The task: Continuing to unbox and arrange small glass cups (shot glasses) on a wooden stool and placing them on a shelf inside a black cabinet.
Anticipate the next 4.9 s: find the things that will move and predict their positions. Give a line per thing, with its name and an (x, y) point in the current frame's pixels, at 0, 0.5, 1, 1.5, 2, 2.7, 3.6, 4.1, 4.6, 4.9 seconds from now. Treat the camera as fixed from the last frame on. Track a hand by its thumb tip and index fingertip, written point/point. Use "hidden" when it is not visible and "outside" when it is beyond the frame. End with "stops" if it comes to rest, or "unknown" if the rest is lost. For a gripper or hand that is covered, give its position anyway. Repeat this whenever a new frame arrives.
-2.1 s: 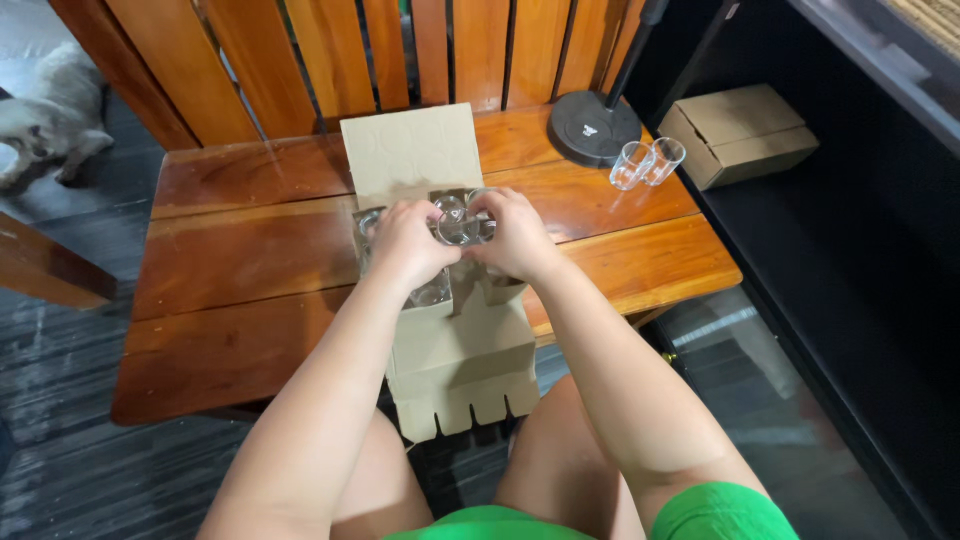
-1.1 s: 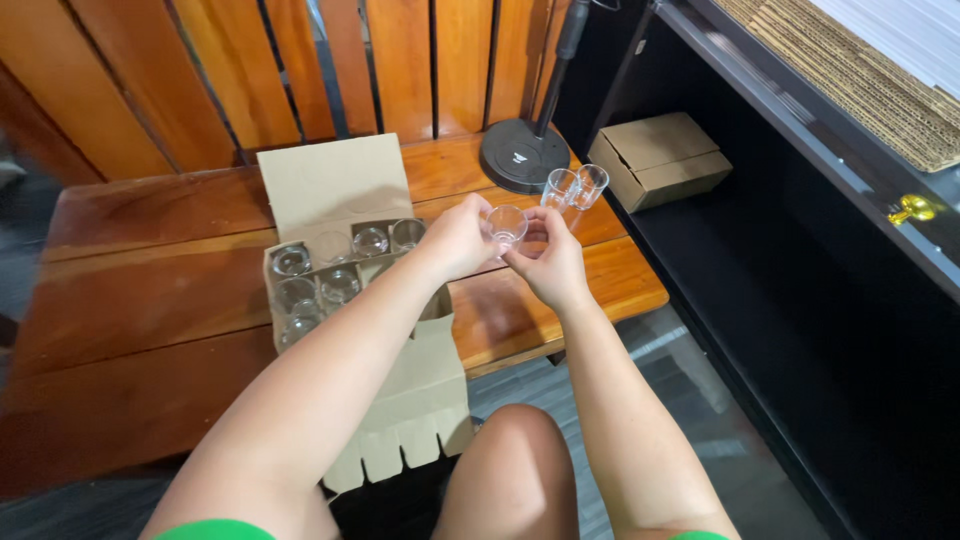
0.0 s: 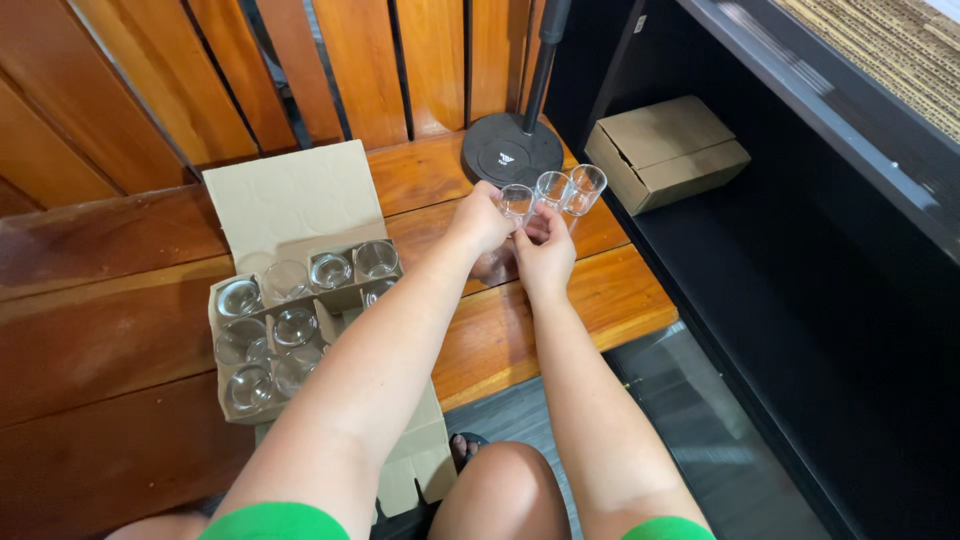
clear shot glass: (297, 370) (297, 370) (297, 370) (297, 370) (297, 370) (291, 365) (308, 340) (475, 300) (582, 262) (595, 239)
left hand: (517, 225)/(500, 199) (520, 217)/(499, 207) (439, 281)/(431, 254) (272, 391)/(259, 370) (263, 392)/(267, 360) (274, 395)/(271, 349) (299, 370)/(281, 312) (469, 324)/(458, 272) (577, 273)/(565, 240) (596, 253)/(578, 233)
right hand: (514, 225)/(536, 205) (518, 227)/(534, 213) (534, 237)/(541, 223) (400, 292)/(392, 286) (317, 375)/(306, 346) (311, 384)/(310, 341) (305, 376)/(313, 311) (460, 344)/(488, 281) (566, 285)/(600, 250) (586, 258)/(614, 229)

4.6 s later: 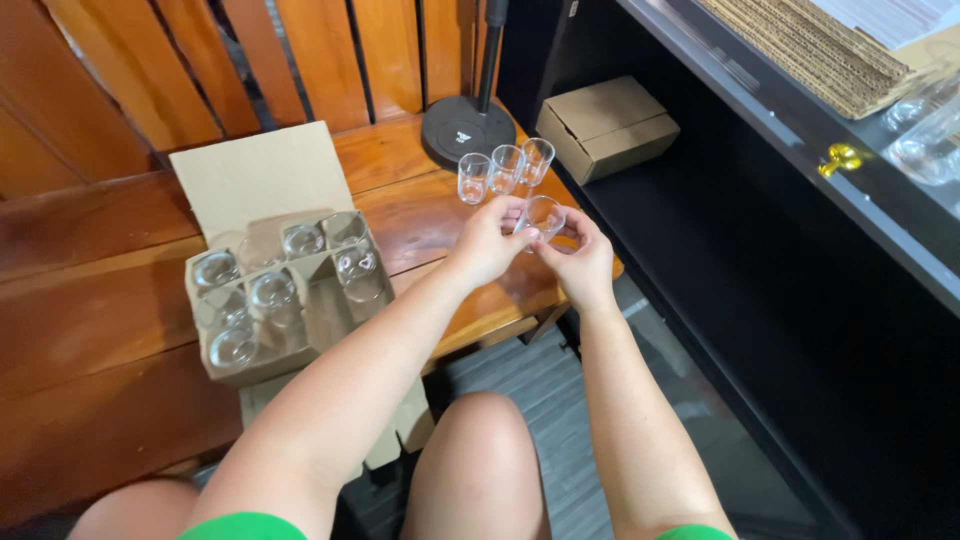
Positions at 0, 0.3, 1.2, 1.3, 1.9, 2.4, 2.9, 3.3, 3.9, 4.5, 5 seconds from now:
clear shot glass: (540, 222) (552, 204) (553, 192) stops
left hand: (536, 232)/(525, 204) (554, 216)/(537, 200) (553, 224)/(535, 197) (555, 225)/(534, 196) (553, 229)/(533, 199) (556, 230)/(537, 198) (552, 234)/(536, 199) (539, 242)/(536, 209) (405, 352)/(414, 326) (336, 284)/(333, 256) (340, 282)/(332, 254)
right hand: (527, 241)/(555, 209) (544, 220)/(568, 193) (540, 206)/(568, 180) (538, 206)/(565, 180) (539, 203)/(565, 181) (541, 207)/(575, 186) (562, 219)/(581, 188) (572, 219)/(598, 183) (543, 189)/(554, 182) (353, 297)/(360, 252) (355, 292)/(365, 255)

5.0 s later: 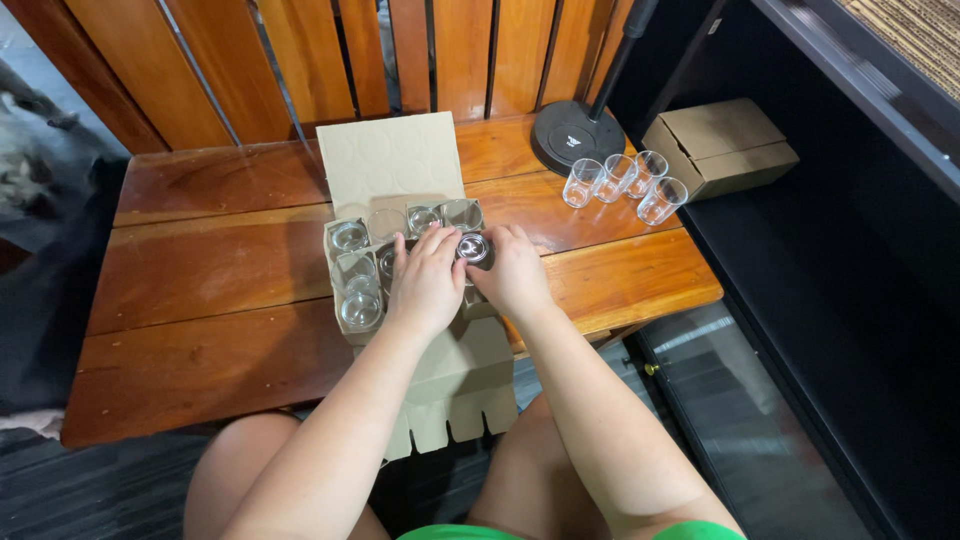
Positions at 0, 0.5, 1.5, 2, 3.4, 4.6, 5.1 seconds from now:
clear shot glass: (473, 247) (475, 249) (489, 241) (578, 234) (628, 211) stops
left hand: (464, 261)/(459, 234) (461, 260)/(460, 234) (474, 273)/(473, 229) (569, 246)/(549, 246) (639, 232)/(616, 204) (640, 227)/(617, 205) (606, 263)/(604, 245)
right hand: (471, 273)/(484, 239) (470, 271)/(482, 235) (477, 260)/(498, 228) (573, 242)/(585, 211) (630, 233)/(650, 216) (635, 225)/(651, 216) (666, 236)/(671, 239)

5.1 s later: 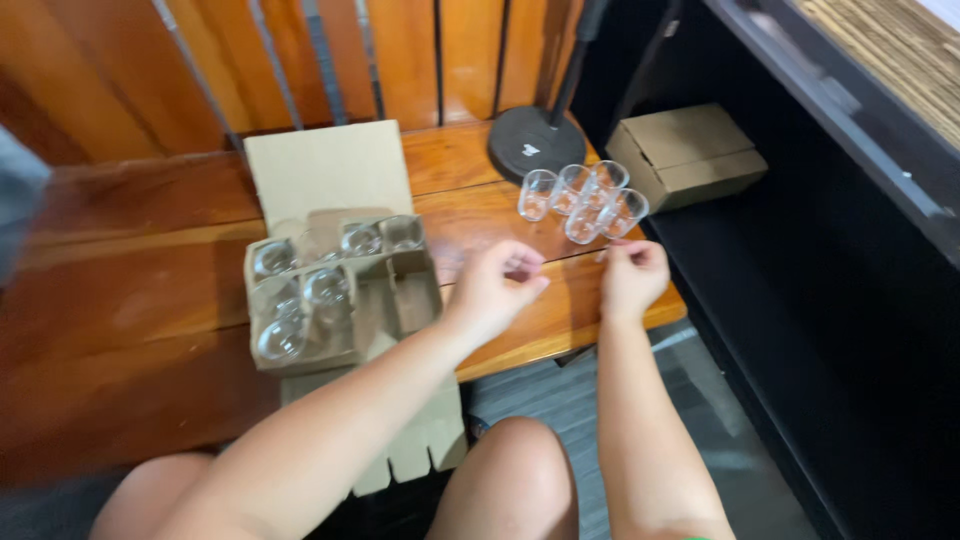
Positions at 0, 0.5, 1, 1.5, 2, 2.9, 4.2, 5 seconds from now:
clear shot glass: (281, 342) (281, 342) (281, 342) (273, 333) (276, 332) (263, 321) (504, 254) (539, 233)
left hand: (541, 281)/(540, 262) (242, 312)/(231, 298) (234, 363)/(230, 337) (248, 368)/(253, 334) (259, 364)/(255, 327) (233, 353)/(235, 307) (528, 284)/(487, 215) (549, 255)/(519, 224)
right hand: (616, 247)/(620, 251) (486, 243)/(495, 249) (286, 329)/(270, 318) (285, 355)/(281, 319) (272, 367)/(278, 319) (255, 357)/(273, 306) (491, 283)/(525, 241) (534, 262)/(559, 243)

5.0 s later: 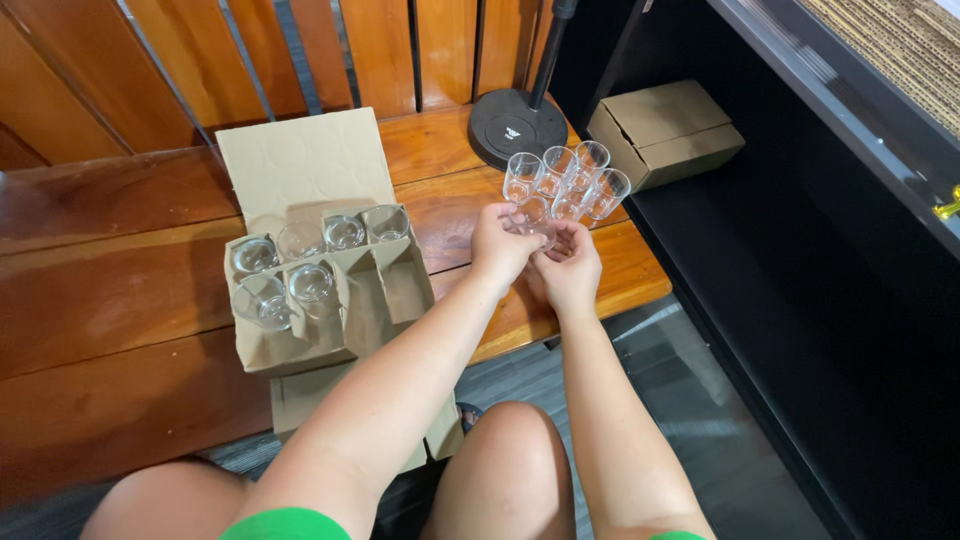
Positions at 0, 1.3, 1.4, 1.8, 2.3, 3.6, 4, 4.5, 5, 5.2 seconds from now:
clear shot glass: (312, 285) (312, 285) (312, 285) (312, 285) (312, 285) (309, 283) (309, 283) (309, 286) (300, 277) (321, 264)
left hand: (544, 239)/(512, 209) (543, 226)/(519, 206) (545, 230)/(518, 207) (550, 252)/(521, 224) (372, 288)/(362, 264) (286, 298)/(284, 274) (287, 298)/(284, 276) (284, 300)/(285, 276) (277, 290)/(274, 259) (288, 278)/(272, 254)
right hand: (531, 246)/(554, 226) (536, 223)/(554, 214) (540, 226)/(556, 220) (550, 228)/(558, 229) (430, 235)/(439, 228) (309, 309)/(322, 267) (310, 309)/(323, 266) (305, 305)/(320, 268) (282, 308)/(307, 262) (299, 289)/(345, 245)

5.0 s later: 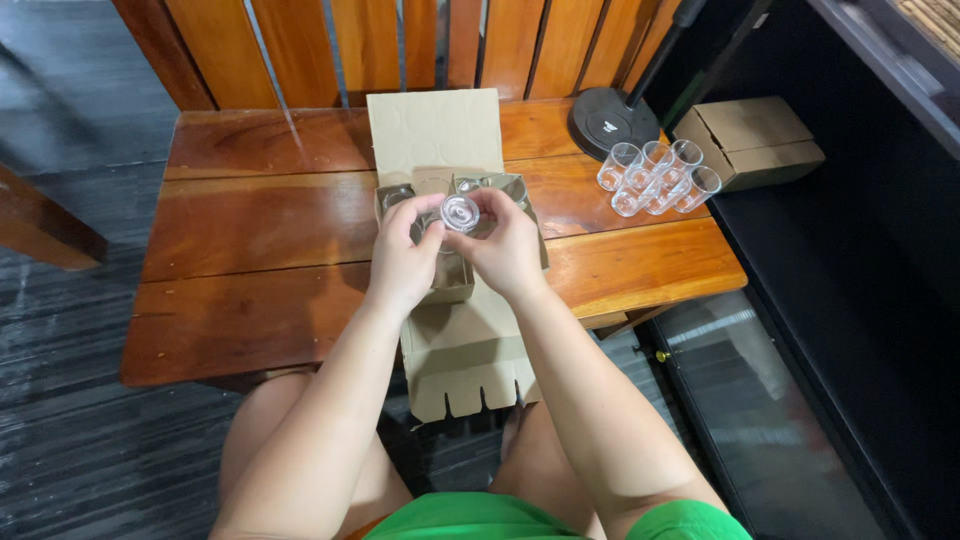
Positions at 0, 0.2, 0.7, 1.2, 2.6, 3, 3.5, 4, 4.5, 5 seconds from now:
clear shot glass: (459, 214) (488, 201) (598, 190) (679, 218) (719, 217) (720, 216) (710, 215) stops
left hand: (440, 223)/(441, 197) (465, 209)/(443, 191) (581, 194)/(577, 198) (679, 219)/(654, 187) (693, 249)/(696, 217) (691, 250)/(696, 216) (678, 290)/(687, 263) (456, 264)/(458, 245) (397, 261)/(383, 221) (398, 252)/(387, 221)
right hand: (443, 238)/(466, 203) (473, 218)/(512, 188) (583, 211)/(636, 180) (663, 225)/(701, 204) (699, 231)/(731, 219) (700, 234)/(735, 218) (738, 247)/(766, 234) (633, 232)/(645, 215) (439, 256)/(447, 207) (412, 263)/(423, 219)

